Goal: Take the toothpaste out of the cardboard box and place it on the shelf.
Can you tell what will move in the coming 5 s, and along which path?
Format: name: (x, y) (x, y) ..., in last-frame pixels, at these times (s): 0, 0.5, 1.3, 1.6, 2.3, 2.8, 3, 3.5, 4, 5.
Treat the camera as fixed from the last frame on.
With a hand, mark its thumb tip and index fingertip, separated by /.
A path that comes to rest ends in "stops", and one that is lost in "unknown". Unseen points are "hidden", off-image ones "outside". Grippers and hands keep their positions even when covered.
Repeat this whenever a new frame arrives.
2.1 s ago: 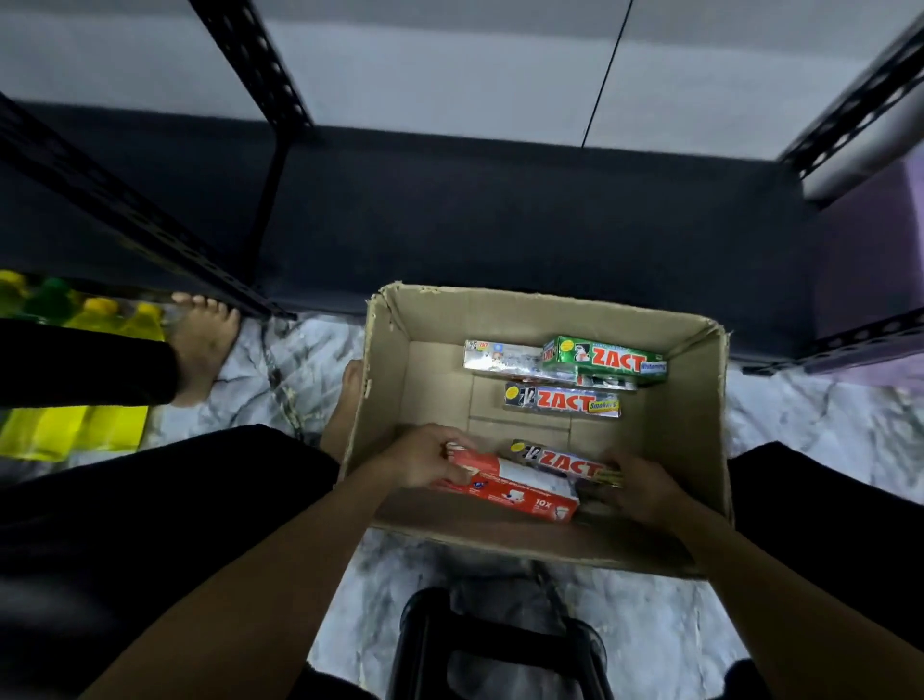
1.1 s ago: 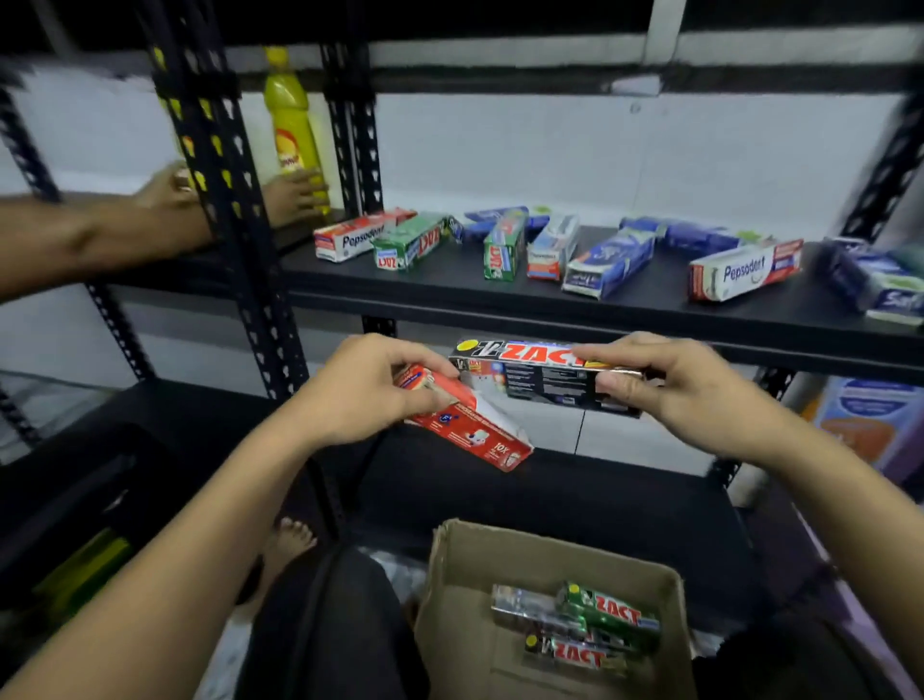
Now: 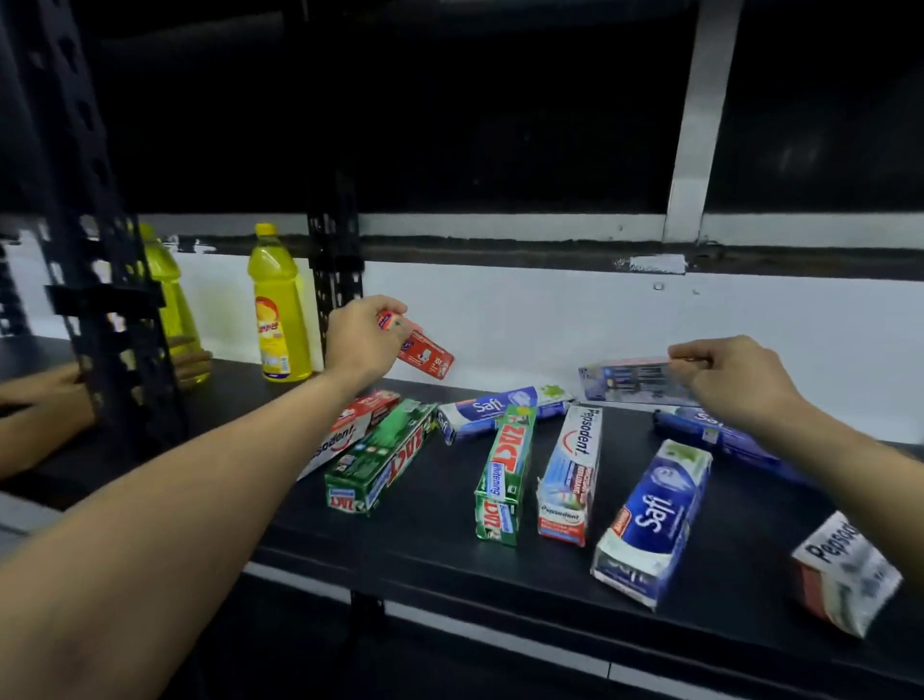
red and white Pepsodent toothpaste box: (416, 346) (431, 367) (440, 384) (444, 390) stops
black and silver Zact toothpaste box: (642, 382) (612, 401) (614, 421) stops
left hand: (406, 318)/(402, 311) (427, 345)/(406, 341) (506, 422)/(485, 389) (592, 666)/(564, 562) outside outside outside outside outside outside
right hand: (675, 362)/(670, 356) (614, 399)/(630, 389) (629, 457)/(637, 427) (692, 669)/(671, 570) outside outside outside outside outside outside

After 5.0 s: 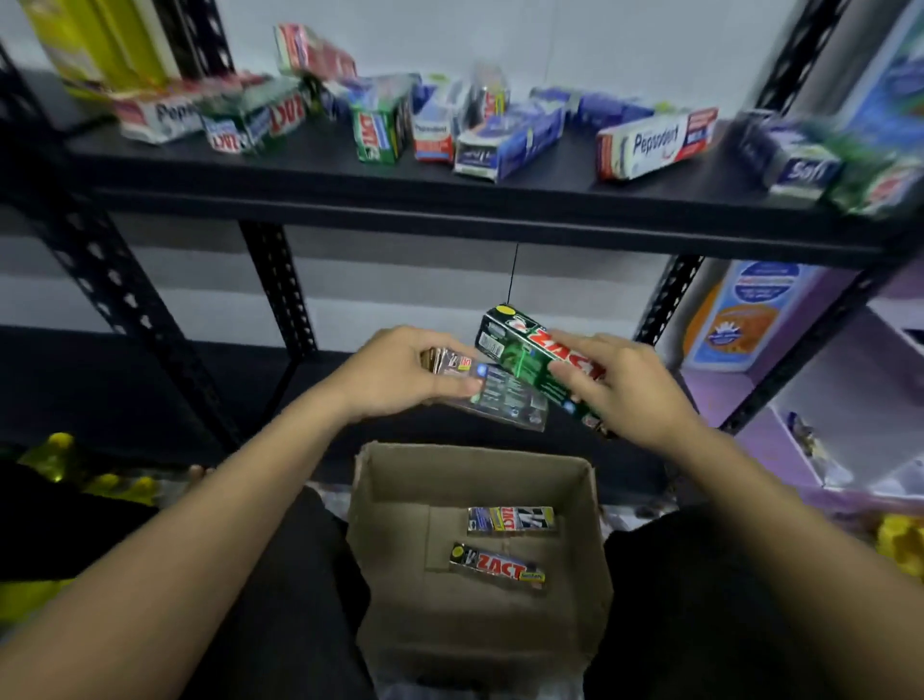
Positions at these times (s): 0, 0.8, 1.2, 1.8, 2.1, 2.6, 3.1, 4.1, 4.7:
black and silver Zact toothpaste box: (488, 388) (600, 15) (602, 81) (611, 129) (604, 145) stops
green Zact toothpaste box: (544, 362) (781, 128) (745, 123) (750, 140) (747, 155) stops
black and silver Zact toothpaste box: (498, 564) (498, 564) (498, 564) (498, 564) (498, 564) (498, 564) (498, 564) (498, 564) (446, 562)
left hand: (484, 387)/(483, 360) outside (623, 67)/(610, 29) (649, 126)/(628, 96) (649, 133)/(635, 103) (622, 237)/(617, 200) (472, 454)/(472, 435) (472, 576)/(467, 549) (431, 568)/(423, 559)
right hand: (554, 364)/(551, 330) (811, 86)/(837, 85) (741, 105)/(748, 102) (721, 168)/(742, 116) (713, 163)/(733, 115) (627, 266)/(633, 229) (540, 475)/(539, 446) (535, 548)/(533, 539) (540, 550)/(537, 514)

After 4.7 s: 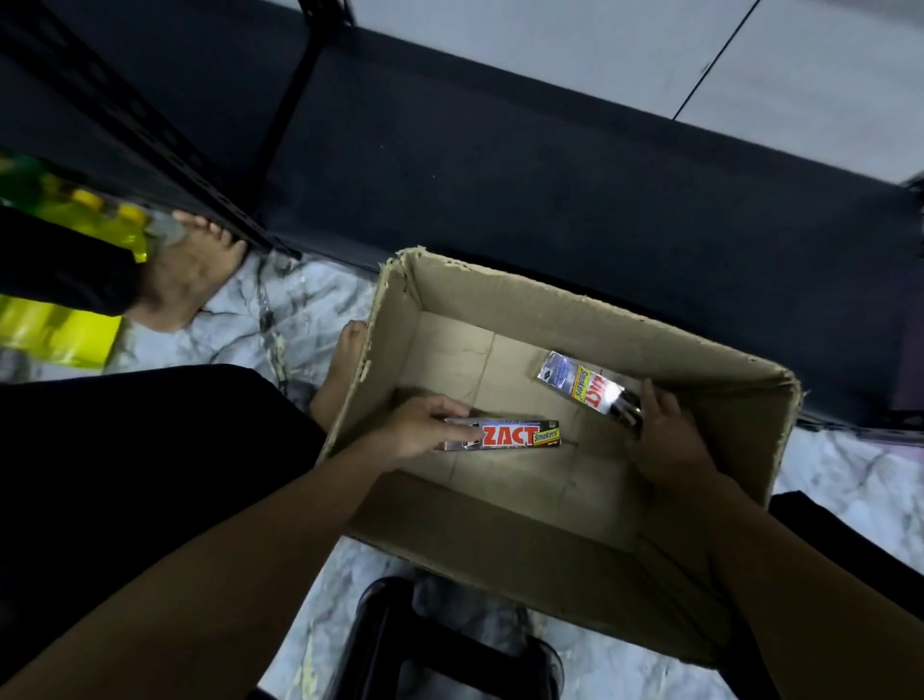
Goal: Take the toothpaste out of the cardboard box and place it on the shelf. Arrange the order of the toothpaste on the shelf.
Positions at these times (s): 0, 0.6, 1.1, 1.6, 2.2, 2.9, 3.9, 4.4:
black and silver Zact toothpaste box: (500, 434) (500, 439) (509, 457) (634, 656) hidden hidden hidden hidden
black and silver Zact toothpaste box: (589, 388) (568, 418) (585, 430) outside hidden hidden hidden hidden
left hand: (478, 441)/(470, 417) (477, 445)/(472, 422) (486, 455)/(489, 420) unknown
right hand: (630, 439)/(644, 389) (572, 474)/(606, 452) (618, 458)/(612, 422) unknown

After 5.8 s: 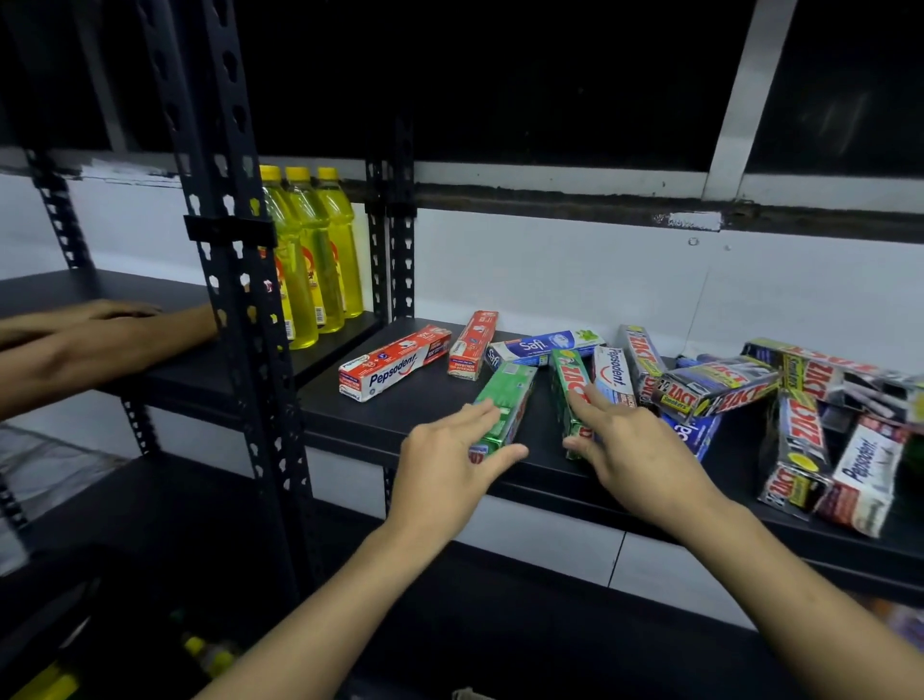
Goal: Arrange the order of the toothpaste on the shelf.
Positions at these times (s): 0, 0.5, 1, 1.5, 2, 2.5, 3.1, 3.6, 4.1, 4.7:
red and white Pepsodent toothpaste box: (472, 343) (472, 343) (472, 343) (472, 343) (472, 343) (475, 345) (474, 309) (469, 321) (471, 330) (490, 314)
green Zact toothpaste box: (501, 407) (544, 405) stops
green Zact toothpaste box: (573, 398) (581, 402) (583, 414) stops
blue Safi toothpaste box: (543, 348) (543, 348) (543, 348) (528, 349) (530, 356) (522, 352) stops
left hand: (524, 452)/(499, 403) (558, 458)/(552, 405) (412, 356)/(393, 335) (397, 364)/(386, 341) stops
right hand: (568, 440)/(568, 387) (574, 430)/(570, 396) (528, 364)/(531, 343) (495, 357)/(496, 334) (502, 364)/(504, 356) (456, 327)/(485, 343) (453, 305)/(472, 281) (478, 332)/(462, 304) (499, 335)/(502, 316) (496, 301)/(514, 288)

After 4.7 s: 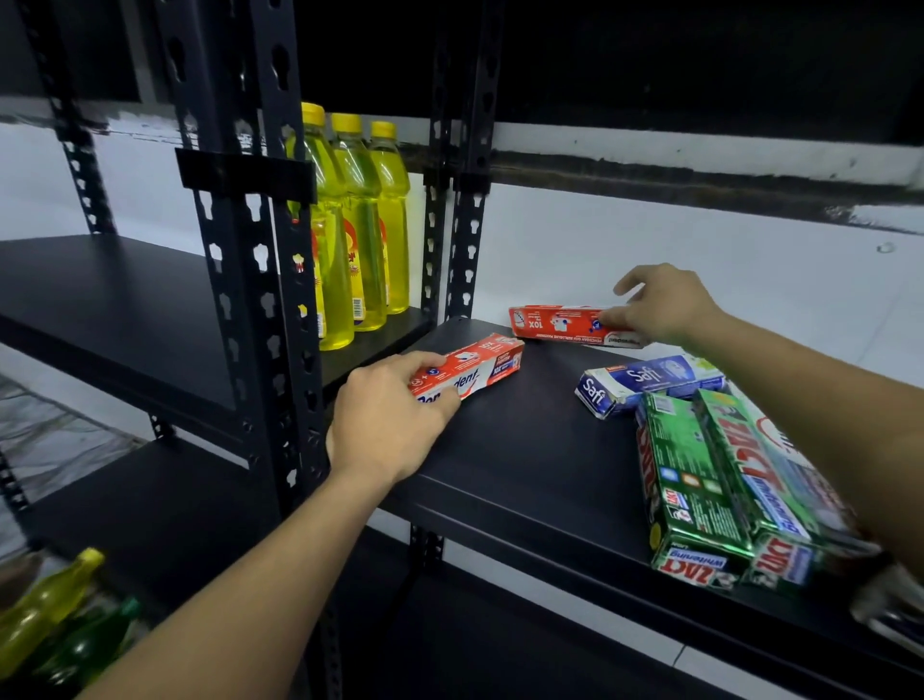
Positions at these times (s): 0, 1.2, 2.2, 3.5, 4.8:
red and white Pepsodent toothpaste box: (576, 325) (506, 360) (558, 324) (516, 336) (524, 334)
red and white Pepsodent toothpaste box: (456, 374) (435, 366) (433, 364) (453, 378) (453, 375)
left hand: (456, 382)/(441, 352) (437, 371)/(416, 342) (438, 370)/(415, 343) (453, 380)/(437, 356) (452, 379)/(437, 357)
right hand: (594, 310)/(617, 294) (544, 373)/(495, 343) (554, 334)/(569, 312) (570, 365)/(577, 332) (583, 353)/(585, 333)

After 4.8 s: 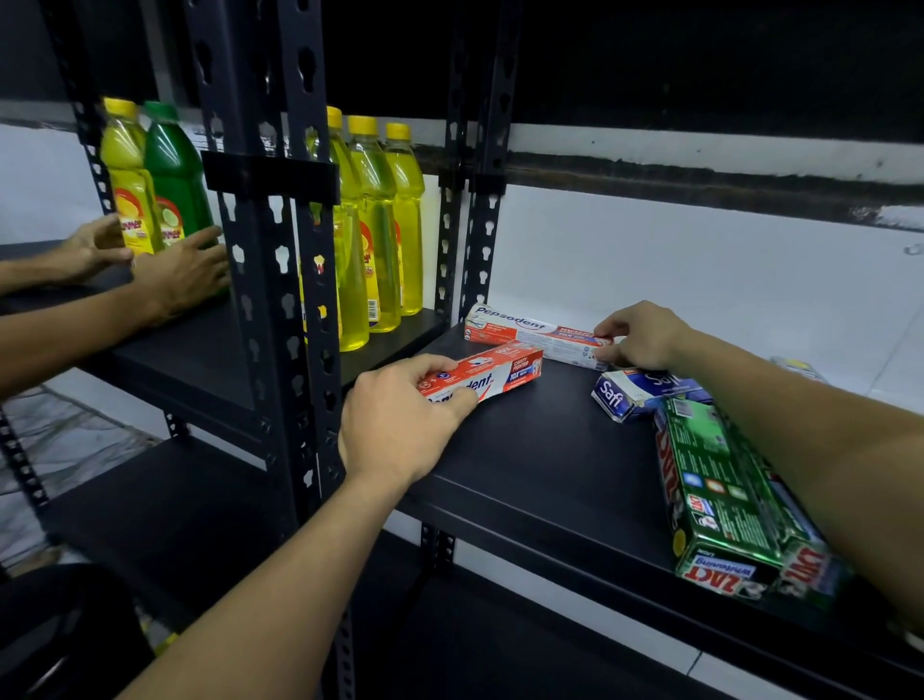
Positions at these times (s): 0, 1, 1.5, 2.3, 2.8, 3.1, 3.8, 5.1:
red and white Pepsodent toothpaste box: (471, 377) (470, 379) (469, 377) (494, 389) (506, 414) (484, 394) (517, 361) (528, 356)
left hand: (470, 381)/(454, 358) (469, 382)/(453, 360) (470, 380)/(453, 357) (474, 384)/(464, 377) (490, 420)/(470, 387) (485, 419)/(446, 386) (474, 362)/(455, 320) (473, 342)/(458, 320)
right hand: (600, 355)/(601, 335) (596, 358)/(600, 345) (599, 364)/(624, 379) (675, 465)/(669, 432) (679, 462)/(671, 440) (678, 463)/(671, 441) (602, 376)/(611, 363) (604, 374)/(606, 379)

